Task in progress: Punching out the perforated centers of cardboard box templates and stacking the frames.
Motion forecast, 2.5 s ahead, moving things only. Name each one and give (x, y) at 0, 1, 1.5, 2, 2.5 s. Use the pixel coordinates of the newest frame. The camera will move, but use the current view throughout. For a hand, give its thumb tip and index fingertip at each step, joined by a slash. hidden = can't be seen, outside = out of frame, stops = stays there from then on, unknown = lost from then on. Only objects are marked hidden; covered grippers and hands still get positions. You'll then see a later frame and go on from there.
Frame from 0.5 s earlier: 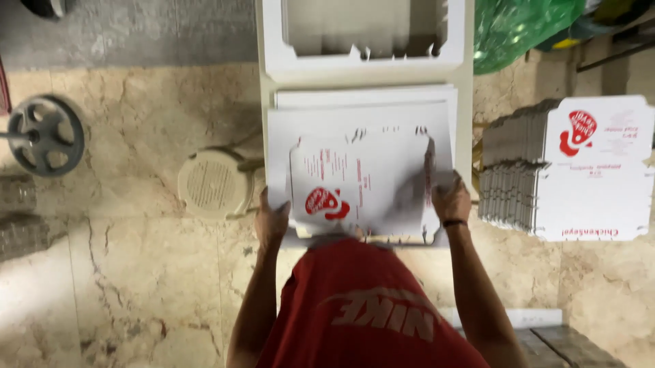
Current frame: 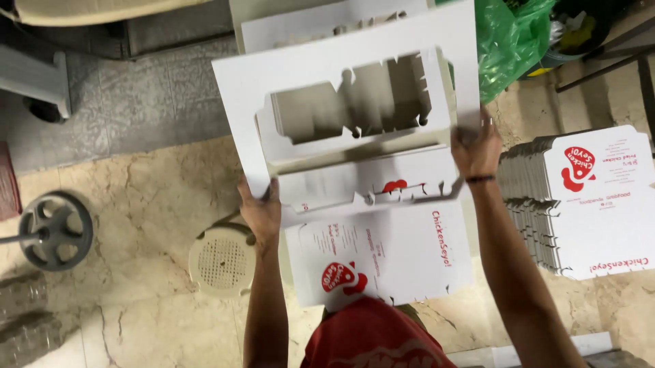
white cardboard frame: (353, 114) (337, 73) (348, 74) (342, 85) (342, 85)
left hand: (274, 177)/(243, 170) (302, 125)/(272, 91) (310, 153)/(313, 135) (336, 275)/(300, 258) (322, 281)/(313, 258)
right hand: (456, 129)/(480, 105) (402, 73)/(431, 51) (401, 135)/(403, 130) (430, 254)/(444, 238) (448, 251)/(451, 249)

